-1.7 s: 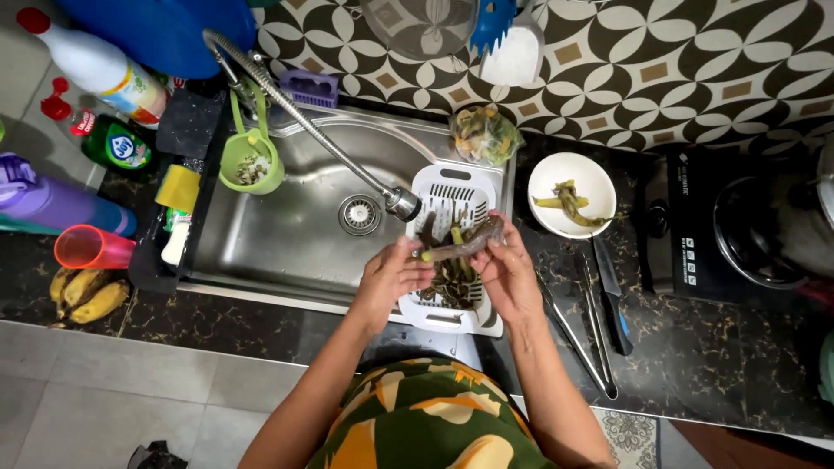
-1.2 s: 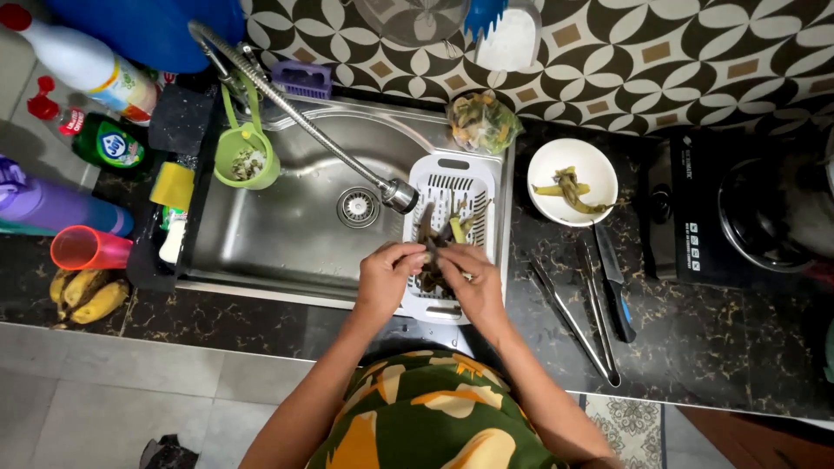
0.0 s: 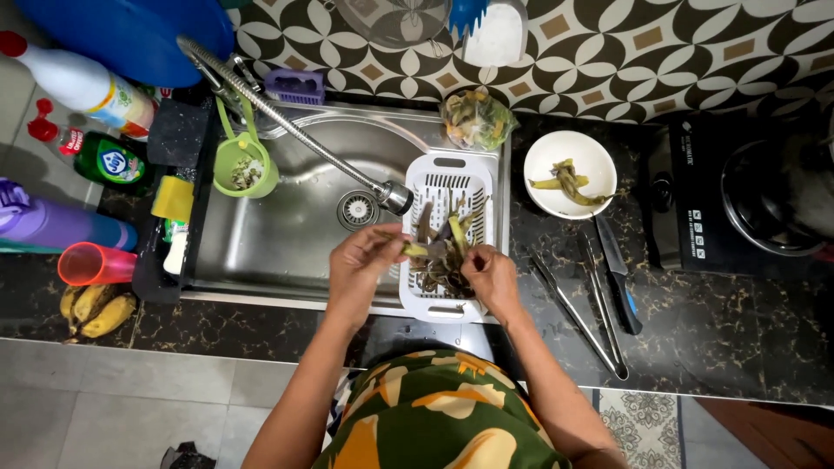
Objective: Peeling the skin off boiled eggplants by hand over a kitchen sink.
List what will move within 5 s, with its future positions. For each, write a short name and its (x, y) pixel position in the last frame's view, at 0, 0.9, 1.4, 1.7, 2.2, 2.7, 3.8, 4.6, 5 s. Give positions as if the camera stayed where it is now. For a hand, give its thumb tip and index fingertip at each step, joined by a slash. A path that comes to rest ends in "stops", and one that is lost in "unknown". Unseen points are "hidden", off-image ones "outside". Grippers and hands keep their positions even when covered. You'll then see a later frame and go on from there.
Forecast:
left hand: (402, 242)/(401, 225) (412, 241)/(412, 220) (413, 239)/(415, 220) (410, 237)/(409, 218) (396, 231)/(397, 210) (421, 246)/(422, 216) (435, 255)/(431, 247) (422, 242)/(424, 235) (424, 243)/(429, 235)
right hand: (464, 262)/(462, 263) (438, 266)/(441, 250) (440, 271)/(439, 269) (440, 270)/(441, 264) (453, 267)/(452, 268) (436, 276)/(437, 256) (439, 268)/(434, 265) (434, 271)/(436, 253) (442, 270)/(442, 272)

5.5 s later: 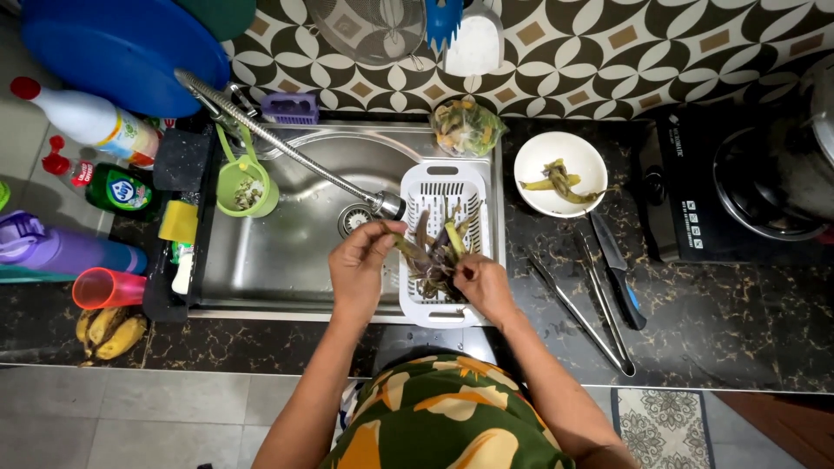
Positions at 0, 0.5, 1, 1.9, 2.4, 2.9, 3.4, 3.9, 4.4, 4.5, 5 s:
long boiled eggplant: (416, 257) (423, 264) (424, 263) (429, 267) (420, 254) (424, 243) (429, 240) (428, 252) (421, 271) stops
left hand: (392, 235)/(398, 226) (415, 243)/(420, 235) (415, 246)/(418, 238) (422, 256)/(428, 249) (400, 239)/(406, 232) (399, 224)/(405, 215) (422, 215)/(430, 205) (387, 239)/(389, 226) (438, 284)/(424, 251) (435, 279)/(425, 256) (429, 273)/(422, 258)
right hand: (455, 275)/(454, 272) (445, 259)/(437, 250) (449, 254)/(442, 247) (432, 268)/(430, 270) (448, 262)/(446, 270) (452, 267)/(454, 274) (455, 279)/(446, 273) (467, 257)/(467, 246) (432, 277)/(436, 257) (431, 276)/(437, 260) (434, 270)/(433, 265)

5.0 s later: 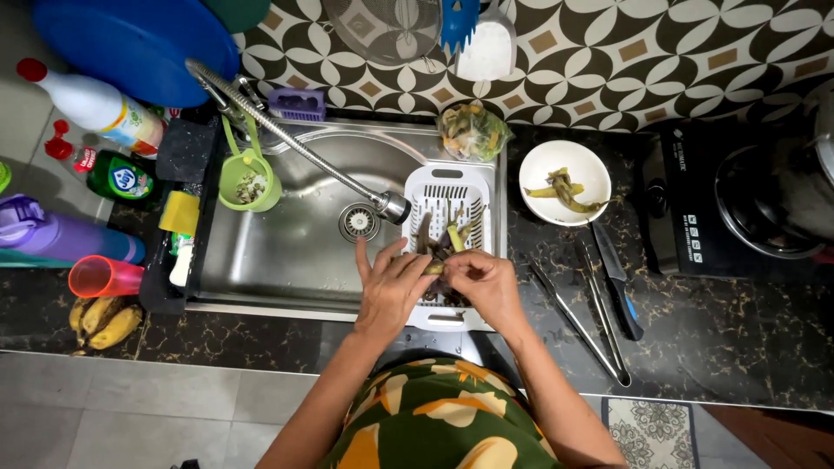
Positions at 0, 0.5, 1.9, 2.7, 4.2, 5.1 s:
left hand: (436, 274)/(430, 258) (442, 275)/(442, 256) (415, 256)/(417, 237) (427, 260)/(426, 243) (430, 276)/(428, 244) (431, 278)/(434, 259)
right hand: (442, 271)/(440, 266) (446, 269)/(443, 263) (448, 265)/(446, 259) (445, 267)/(446, 268) (436, 268)/(437, 261) (435, 283)/(427, 280)

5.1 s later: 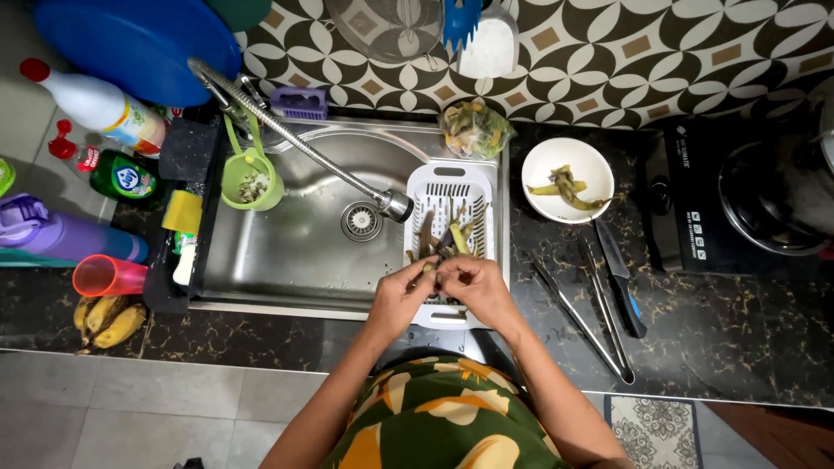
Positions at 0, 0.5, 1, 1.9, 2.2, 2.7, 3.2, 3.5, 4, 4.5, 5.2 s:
long boiled eggplant: (430, 270) (432, 270) (434, 275) (430, 277) (427, 273) (428, 277) (374, 254) (388, 275) (424, 273) stops
left hand: (434, 277)/(436, 258) (435, 277)/(437, 257) (429, 276)/(434, 257) (420, 271)/(427, 258) (429, 279)/(425, 254) (419, 258)/(427, 253) (343, 239)/(362, 229) (371, 241)/(386, 230) (430, 288)/(431, 257) (425, 294)/(437, 260) (418, 288)/(435, 258)
right hand: (437, 282)/(429, 279) (441, 274)/(438, 271) (445, 268)/(443, 265) (442, 276)/(443, 270) (440, 275)/(444, 268) (443, 273)/(446, 271) (467, 277)/(469, 276) (459, 270)/(454, 259) (433, 270)/(436, 260) (443, 275)/(444, 267) (440, 277)/(439, 273)

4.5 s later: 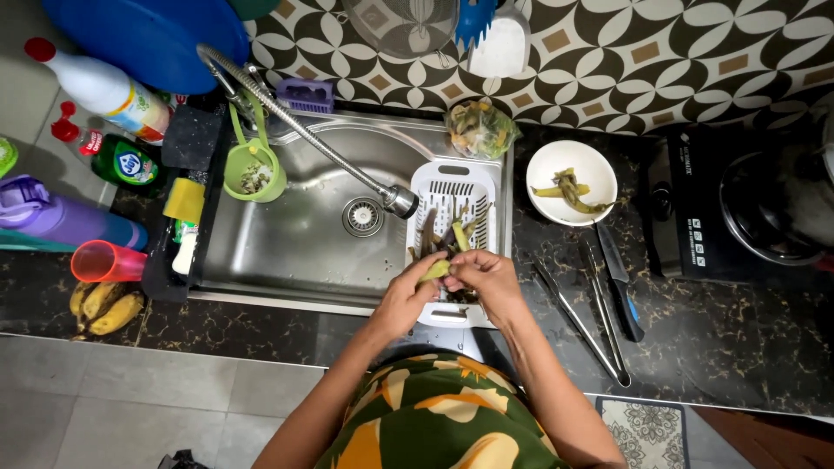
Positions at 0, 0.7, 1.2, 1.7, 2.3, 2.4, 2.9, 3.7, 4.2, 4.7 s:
long boiled eggplant: (435, 271) (435, 273) (434, 272) (434, 271) (435, 279) (433, 279) (398, 256) (427, 274) (424, 272) (445, 278)
left hand: (432, 289)/(444, 256) (423, 283)/(441, 254) (429, 282)/(444, 250) (431, 284)/(441, 248) (428, 278)/(436, 258) (423, 277)/(431, 257) (388, 259)/(393, 234) (425, 282)/(434, 248) (416, 276)/(419, 236) (434, 294)/(439, 272)
right hand: (450, 271)/(450, 263) (447, 273)/(446, 269) (447, 269)/(445, 267) (445, 271)/(445, 270) (440, 279)/(443, 275) (442, 278)/(445, 274) (478, 277)/(478, 278) (435, 278)/(436, 267) (428, 292)/(428, 274) (446, 268)/(433, 263)

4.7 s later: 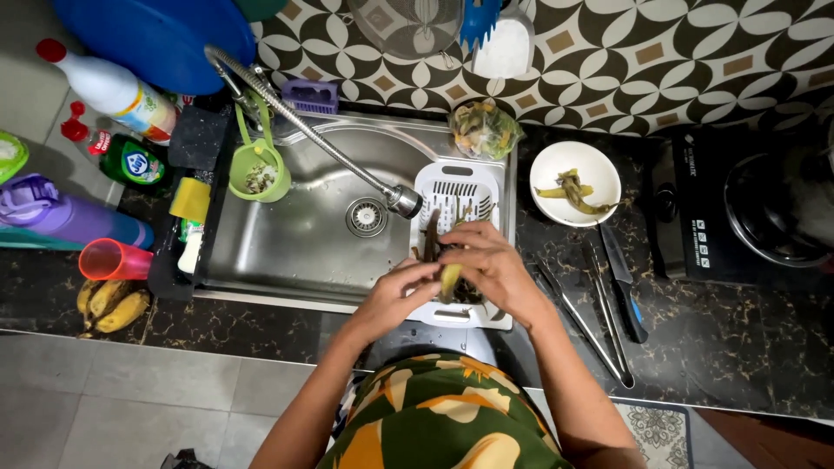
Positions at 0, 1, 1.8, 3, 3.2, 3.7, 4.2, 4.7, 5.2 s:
long boiled eggplant: (448, 276) (422, 261) (427, 259) (425, 250) (424, 251) (425, 254) (407, 244) (461, 254) (575, 171)
left hand: (438, 293)/(443, 271) (412, 248)/(423, 243) (426, 254)/(432, 243) (411, 238)/(419, 229) (414, 241)/(422, 232) (415, 243)/(424, 235) (392, 231)/(404, 224) (459, 272)/(462, 274) (446, 286)/(452, 275)
right hand: (450, 266)/(437, 261) (440, 286)/(443, 265) (442, 277)/(441, 276) (444, 270)/(449, 264) (444, 272)/(449, 265) (446, 271)/(448, 271) (461, 271)/(459, 269) (457, 263)/(460, 252) (578, 169)/(577, 177)

